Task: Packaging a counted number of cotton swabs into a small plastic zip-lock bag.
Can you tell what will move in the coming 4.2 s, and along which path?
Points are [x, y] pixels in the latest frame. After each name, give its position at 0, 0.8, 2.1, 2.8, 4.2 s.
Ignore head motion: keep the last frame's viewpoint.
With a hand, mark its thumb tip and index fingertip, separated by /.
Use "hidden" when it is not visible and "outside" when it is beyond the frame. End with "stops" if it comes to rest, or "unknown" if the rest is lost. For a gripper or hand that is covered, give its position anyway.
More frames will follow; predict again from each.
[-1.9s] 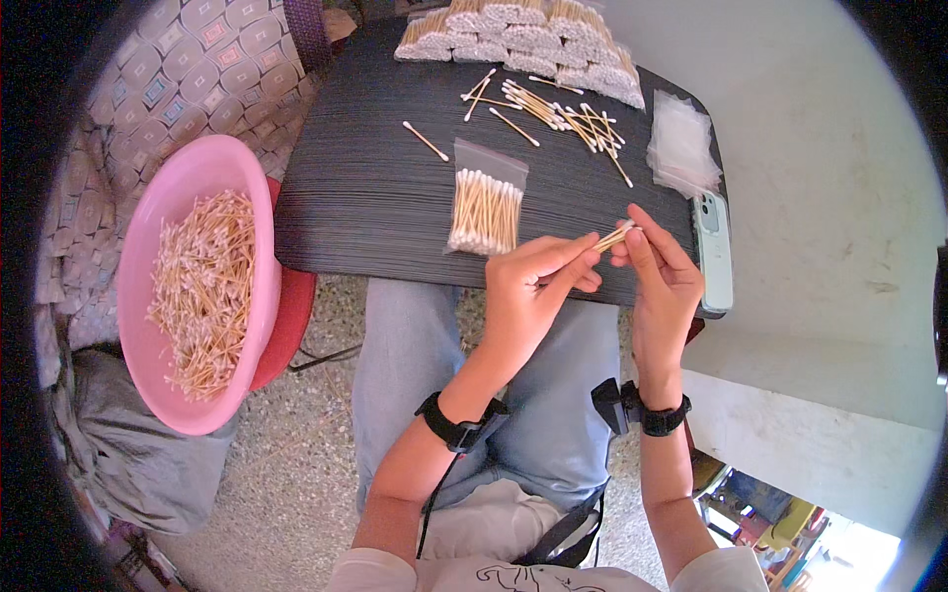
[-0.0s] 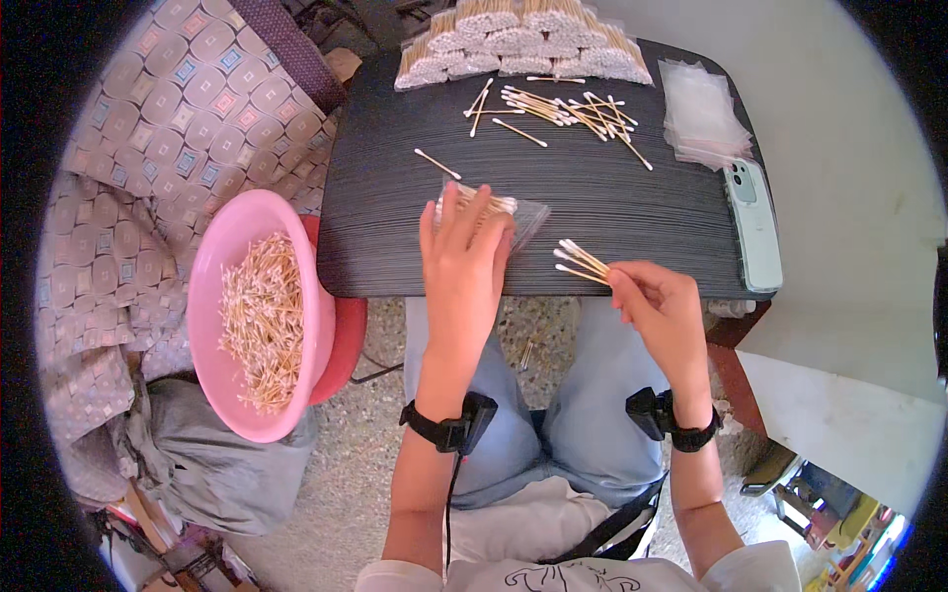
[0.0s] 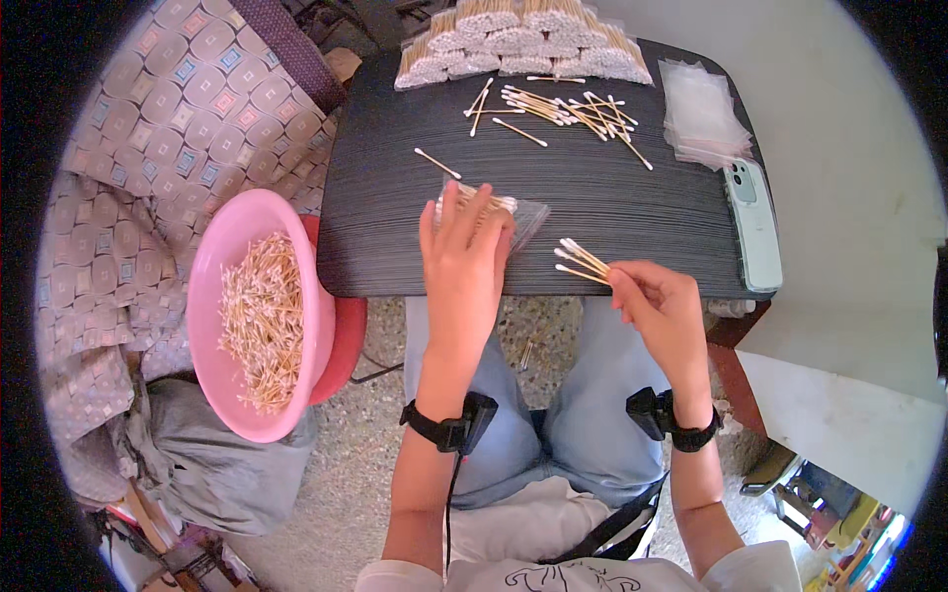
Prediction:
clear zip-lock bag of cotton swabs: [492, 212] [489, 225] [483, 224] [493, 226] [510, 229]
small bunch of cotton swabs: [587, 262] [538, 260] [528, 246] hidden hidden
left hand: [501, 233]/[501, 216] [496, 215]/[490, 216] [519, 252]/[510, 246] [522, 267]/[520, 235] [498, 239]/[490, 201]
right hand: [613, 278]/[604, 272] [564, 264]/[556, 268] [548, 256]/[541, 266] [544, 245]/[547, 240] [549, 228]/[548, 218]

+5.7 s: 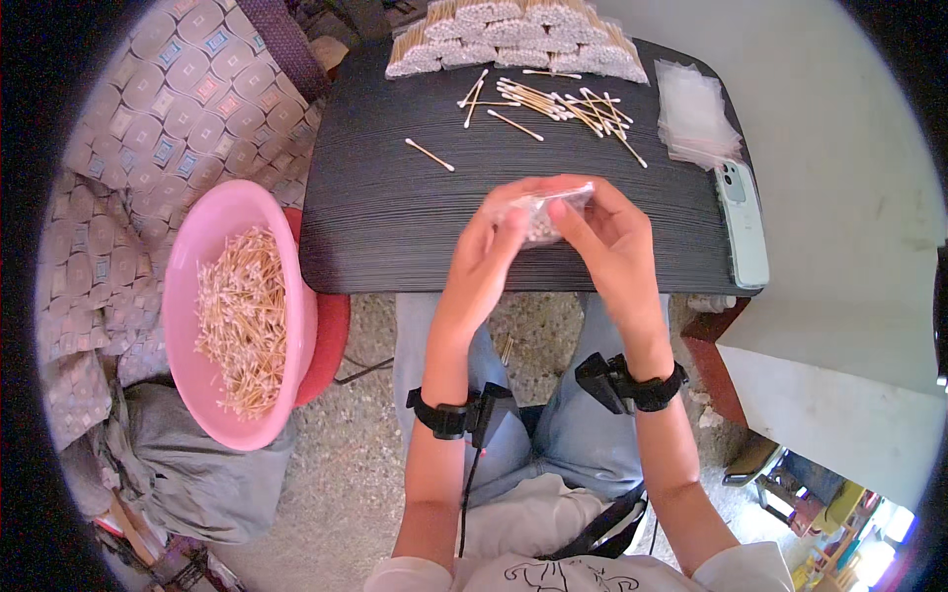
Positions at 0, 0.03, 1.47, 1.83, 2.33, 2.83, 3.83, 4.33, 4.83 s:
clear zip-lock bag of cotton swabs: [539, 216] [540, 218] [552, 218] [556, 223] [513, 198] [519, 202] [531, 202] stops
bunch of cotton swabs: [601, 112] [601, 112] [601, 112] [601, 112] [601, 112] [581, 111] [640, 163] [664, 182] [665, 194]
left hand: [527, 209]/[546, 190] [525, 208]/[547, 192] [571, 242]/[550, 208] [567, 237]/[544, 212] [518, 190]/[480, 159] [524, 197]/[492, 170] [535, 197]/[502, 165] [525, 196]/[492, 162] [523, 191]/[484, 163]
right hand: [549, 212]/[550, 186] [549, 211]/[549, 188] [571, 195]/[568, 190] [559, 212]/[559, 195] [598, 158]/[633, 121] [580, 120]/[591, 103] [626, 176]/[638, 167] [652, 174]/[642, 197] [684, 171]/[642, 202]

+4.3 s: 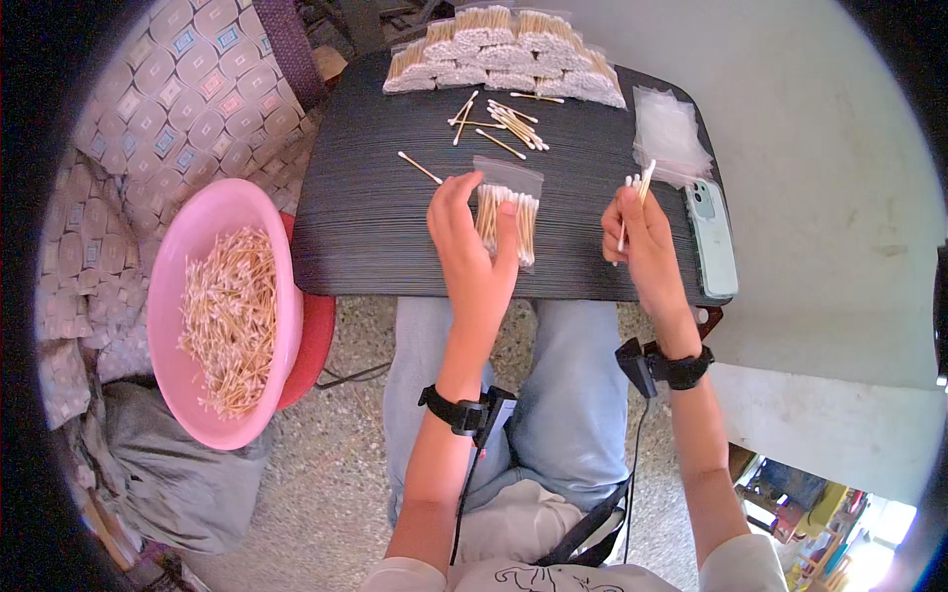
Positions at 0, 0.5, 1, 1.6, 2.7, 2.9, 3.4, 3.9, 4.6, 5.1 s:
bunch of cotton swabs: [637, 195] [638, 204] [630, 211] [639, 209] [622, 224] [619, 224] [618, 224] [619, 225] [601, 301] [577, 338]
left hand: [508, 208]/[479, 176] [506, 204]/[472, 177] [507, 207]/[480, 180] [509, 206]/[481, 183] outside/[749, 520] outside/[760, 503] [717, 585]/[781, 477] [744, 562]/[792, 462] [598, 320]/[576, 275] [576, 345]/[575, 350]
right hand: [626, 190]/[617, 212] [655, 187]/[616, 216] [660, 184]/[634, 228] [659, 181]/[644, 225] [587, 193]/[584, 228] [580, 197]/[576, 228] [578, 195]/[582, 226] [585, 196]/[579, 225] [664, 234]/[640, 293] [596, 280]/[577, 325]

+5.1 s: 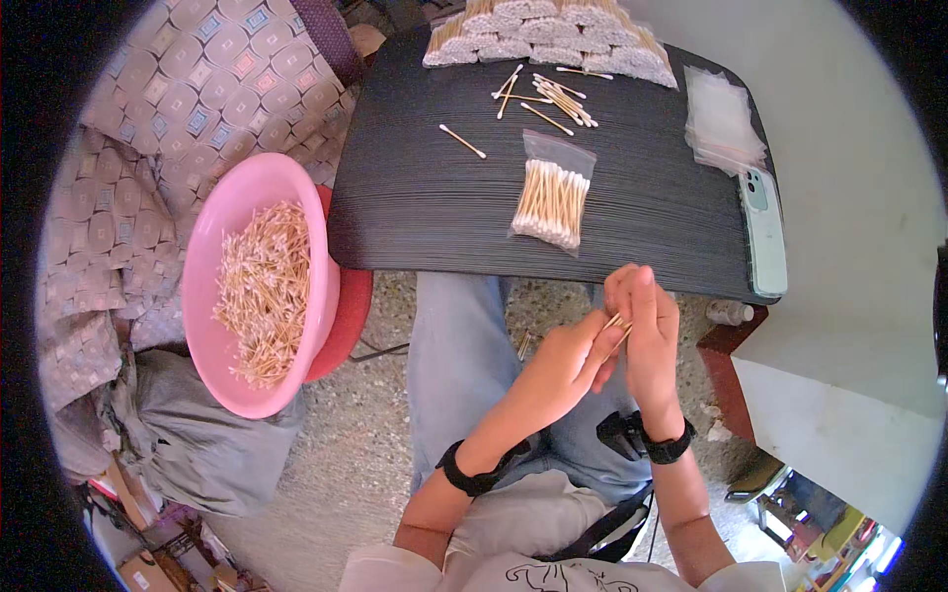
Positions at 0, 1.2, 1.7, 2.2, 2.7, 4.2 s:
clear zip-lock bag of cotton swabs: [552, 197] [540, 209] [516, 195] stops
bunch of cotton swabs: [618, 329] [661, 282] [623, 266] [582, 252] [561, 229] hidden
left hand: [618, 334]/[616, 339] [494, 222]/[519, 169] [550, 242]/[540, 223] [545, 238]/[540, 231] [546, 240]/[538, 232] [551, 240]/[544, 225]
right hand: [642, 267]/[620, 314] [678, 281]/[675, 283] [644, 269]/[639, 270] [607, 247]/[604, 253] [576, 229]/[570, 238] [569, 249]/[573, 226]

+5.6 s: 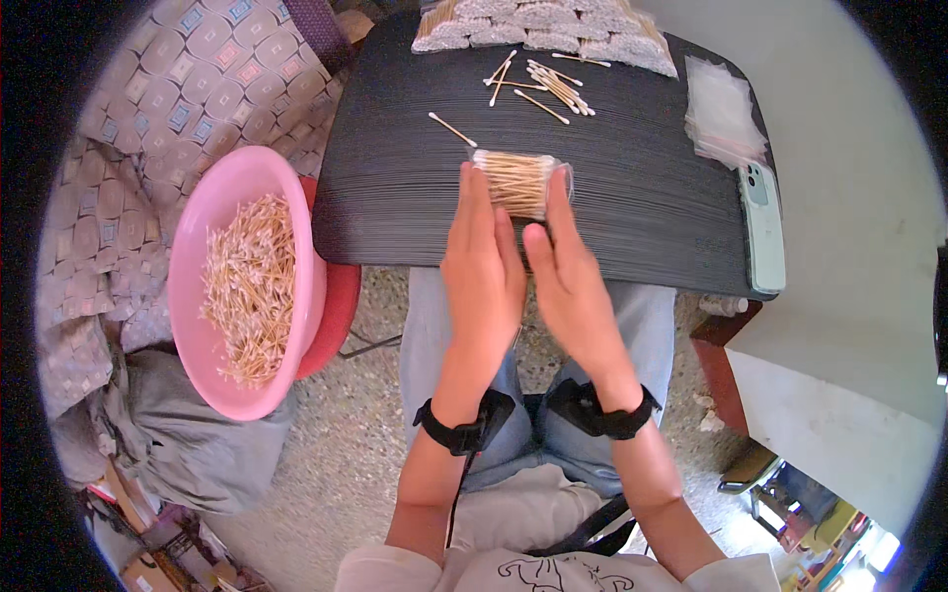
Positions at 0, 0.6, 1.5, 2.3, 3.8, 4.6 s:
clear zip-lock bag of cotton swabs: [517, 184] [546, 209] [546, 213] [547, 238] [562, 290] [574, 304]
left hand: [503, 214]/[481, 169] [573, 246]/[551, 197] [562, 210]/[557, 182] [514, 189]/[535, 191] [540, 260]/[540, 243] [582, 288]/[579, 272]
right hand: [545, 227]/[568, 176] [593, 193]/[596, 162] [563, 198]/[553, 186] [583, 194]/[573, 189] [609, 259]/[607, 245] [611, 283]/[615, 269]

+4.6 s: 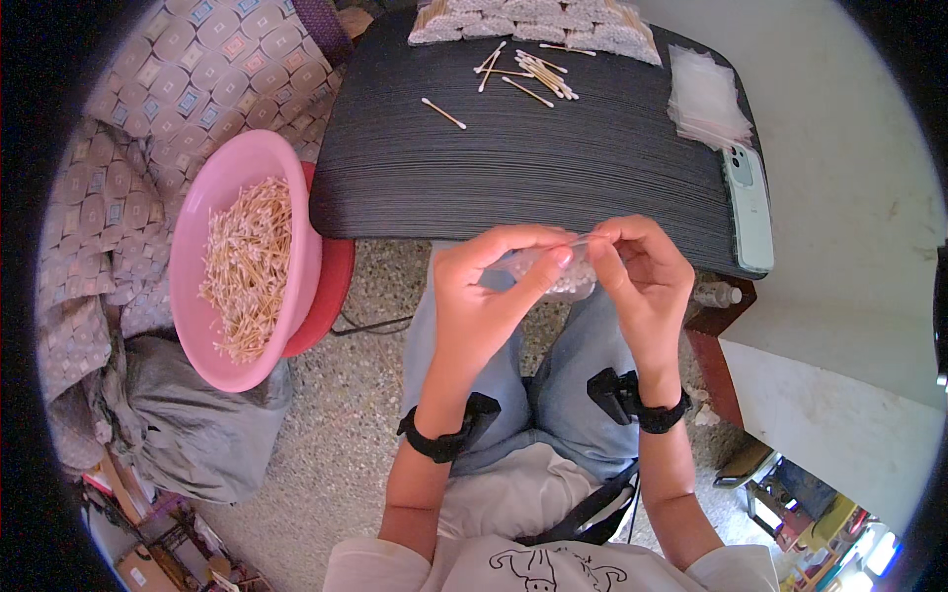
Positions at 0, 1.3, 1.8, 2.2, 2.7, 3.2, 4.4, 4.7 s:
clear zip-lock bag of cotton swabs: [554, 269] [572, 191] [591, 191] [585, 192] [564, 214] [576, 219] [674, 33] outside
left hand: [560, 253]/[558, 238] [576, 199]/[565, 161] [581, 182]/[573, 157] [576, 181]/[575, 166] [552, 203]/[545, 166] [578, 217]/[565, 178] [505, 170]/[479, 139] [506, 166]/[485, 149]
right hand: [590, 249]/[594, 236] [619, 182]/[617, 172] [593, 177]/[580, 162] [596, 165]/[577, 160] [593, 175]/[572, 182] [594, 206]/[579, 191] [691, 36]/[662, 42] outside

